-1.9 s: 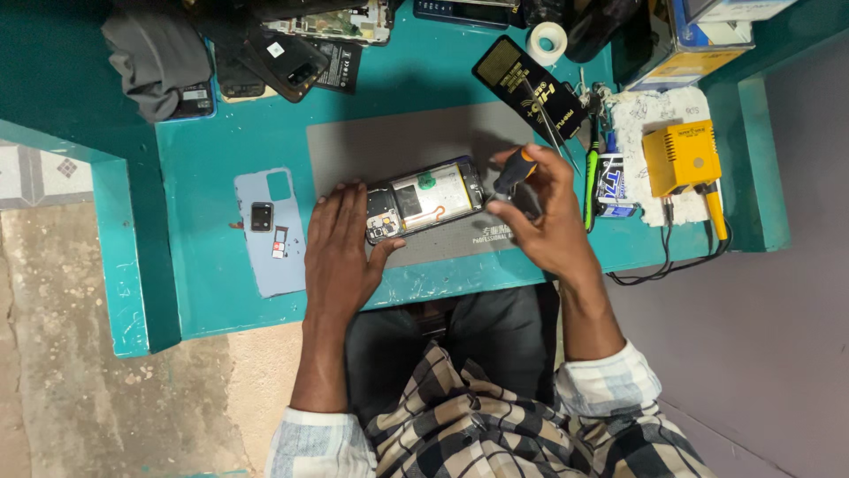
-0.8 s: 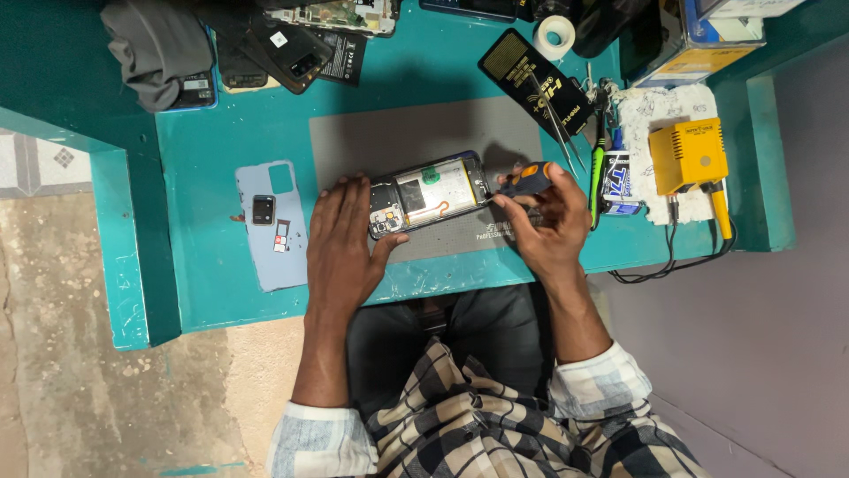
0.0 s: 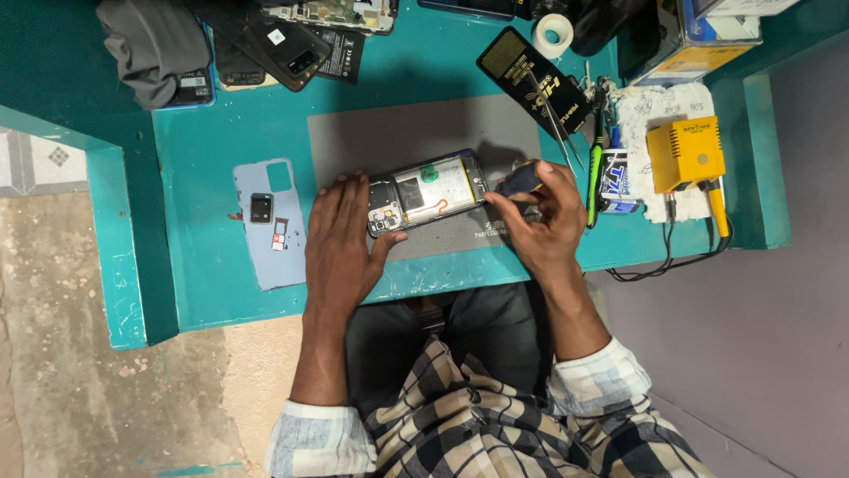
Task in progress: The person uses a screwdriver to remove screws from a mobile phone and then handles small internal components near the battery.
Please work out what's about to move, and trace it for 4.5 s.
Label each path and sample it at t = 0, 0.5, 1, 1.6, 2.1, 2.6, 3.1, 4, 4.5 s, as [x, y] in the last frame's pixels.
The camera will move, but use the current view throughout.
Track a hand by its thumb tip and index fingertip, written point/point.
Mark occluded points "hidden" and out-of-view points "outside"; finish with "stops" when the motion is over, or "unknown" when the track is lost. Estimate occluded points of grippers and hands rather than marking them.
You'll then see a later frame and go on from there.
gray and orange screwdriver: [516, 182] [524, 168] [501, 182] [498, 180] [498, 175] [502, 168] [489, 172] [489, 175] [494, 178]
right hand: [489, 195]/[542, 164] [505, 189]/[547, 143] [482, 205]/[520, 164] [490, 195]/[504, 157] [499, 182]/[511, 152] [484, 186]/[512, 141] [487, 191]/[491, 152] [462, 206]/[497, 155] [493, 193]/[497, 157]

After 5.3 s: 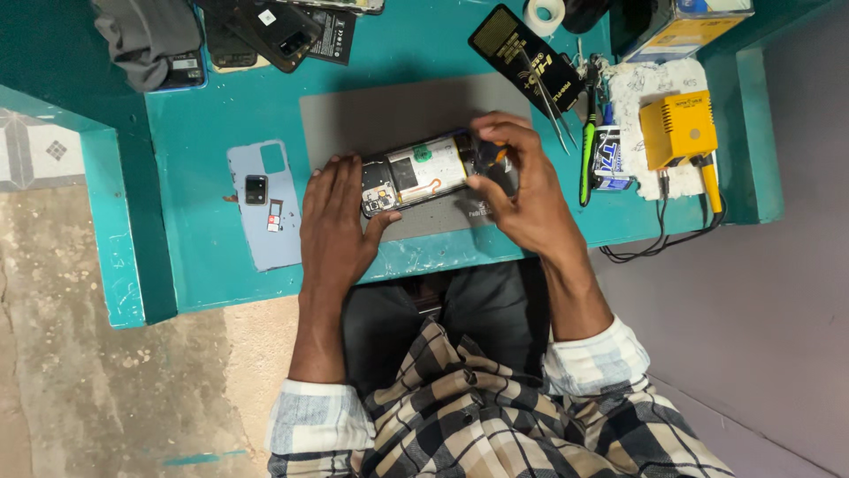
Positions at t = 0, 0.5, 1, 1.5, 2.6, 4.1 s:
right hand: [467, 178]/[485, 130] [486, 169]/[488, 127] [482, 166]/[491, 118] [476, 164]/[499, 118] [472, 185]/[498, 135] [483, 162]/[497, 121]

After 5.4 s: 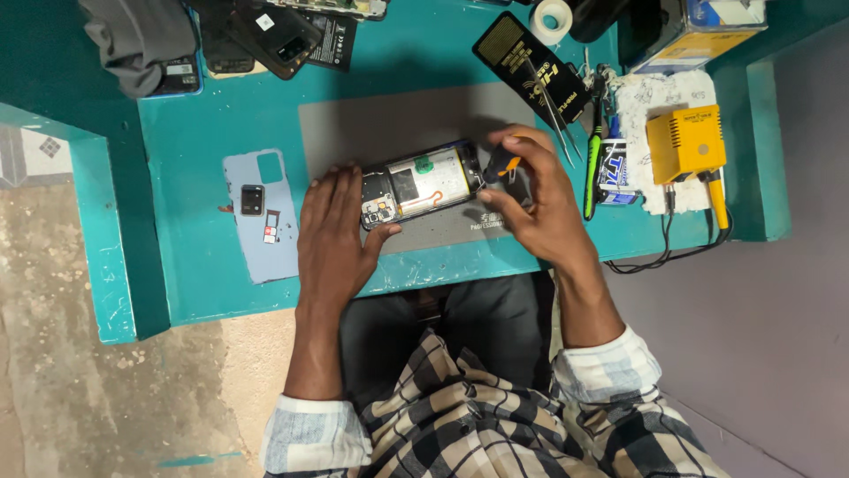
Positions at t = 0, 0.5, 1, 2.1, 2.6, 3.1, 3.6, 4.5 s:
gray and orange screwdriver: [500, 165] [512, 162] [531, 145] [550, 161] stops
right hand: [483, 196]/[507, 145] [492, 197]/[534, 145] [502, 175]/[563, 120] [512, 181]/[587, 145] [512, 180]/[584, 139] [511, 179]/[588, 142] [510, 176]/[580, 133] [514, 174]/[585, 135]

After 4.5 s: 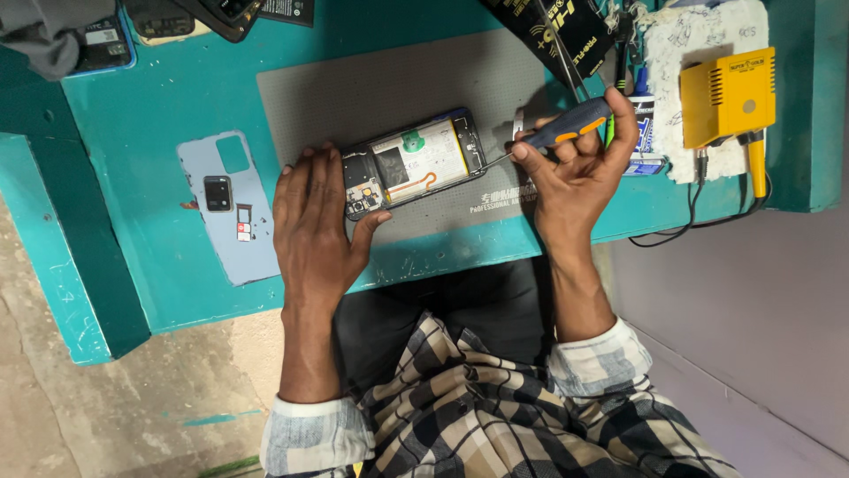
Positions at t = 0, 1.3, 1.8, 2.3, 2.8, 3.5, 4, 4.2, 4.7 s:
gray and orange screwdriver: [560, 129] [554, 127] [565, 136] [566, 142] [579, 139] [569, 156] [581, 155] [582, 154] [574, 158]
left hand: [392, 211]/[331, 153] [391, 210]/[331, 152] [389, 211]/[330, 154] [478, 219]/[457, 185] [448, 202]/[450, 192] [464, 203]/[474, 178] [476, 172]/[467, 175] [474, 168]/[467, 174] [433, 185]/[440, 193]
right hand: [517, 149]/[607, 99] [519, 144]/[596, 79] [523, 154]/[617, 106] [522, 160]/[617, 108] [534, 154]/[643, 115] [523, 166]/[626, 144] [534, 163]/[644, 142] [533, 162]/[644, 141] [528, 167]/[634, 144]

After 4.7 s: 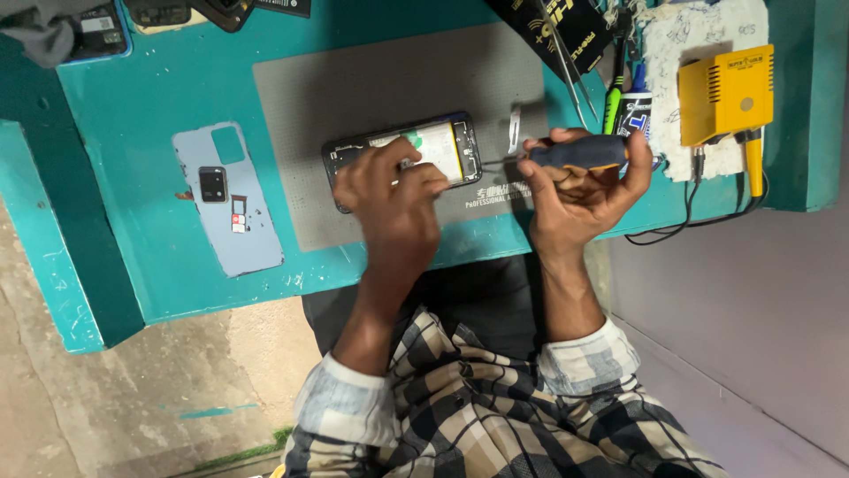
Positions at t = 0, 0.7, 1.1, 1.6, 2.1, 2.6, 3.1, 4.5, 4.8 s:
gray and orange screwdriver: [572, 154] [536, 177] [531, 175] [499, 147] [512, 156] [519, 161] [504, 158] hidden hidden
left hand: [430, 179]/[436, 187] [389, 201]/[328, 146] [397, 212]/[326, 137] [396, 205]/[321, 140] [396, 205]/[320, 140] [397, 205]/[321, 138] [397, 205]/[322, 138] [484, 168]/[488, 173] [477, 173]/[478, 181]
right hand: [526, 163]/[632, 141] [495, 184]/[587, 164] [497, 187]/[572, 153] [480, 165]/[512, 116] [495, 177]/[519, 143] [517, 165]/[535, 151] [493, 170]/[518, 146] [496, 163]/[520, 139] [497, 177]/[523, 170]

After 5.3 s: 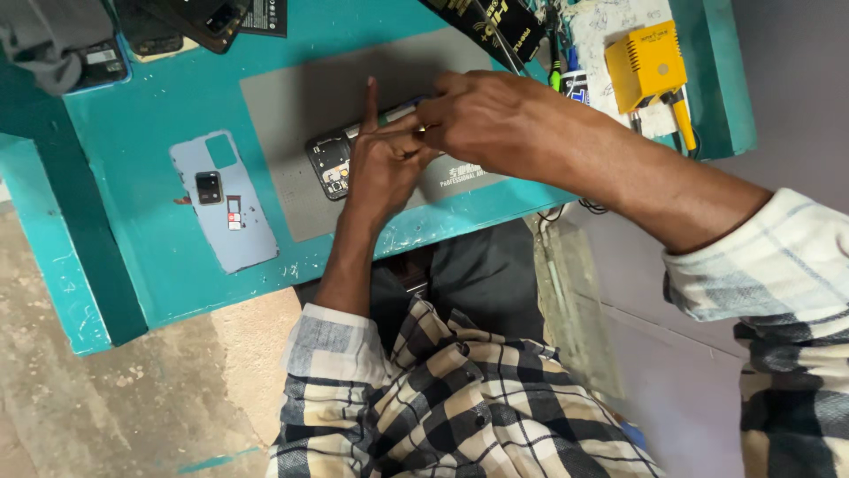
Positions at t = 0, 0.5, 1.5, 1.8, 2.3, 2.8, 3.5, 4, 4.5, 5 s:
left hand: [446, 150]/[434, 151] [441, 146]/[448, 143] [435, 139]/[449, 140] [435, 146]/[440, 148] [437, 145]/[431, 149] [442, 149]/[441, 136] [446, 151]/[449, 132] [441, 147]/[439, 130] [424, 146]/[440, 140] [430, 146]/[449, 140]
right hand: [468, 138]/[441, 139] [455, 140]/[470, 132] [464, 137]/[479, 121] [467, 143]/[466, 144] [458, 138]/[431, 148] [482, 146]/[445, 140] [463, 151]/[416, 148] [442, 136]/[441, 112] [432, 152]/[432, 106] [499, 147]/[430, 123]

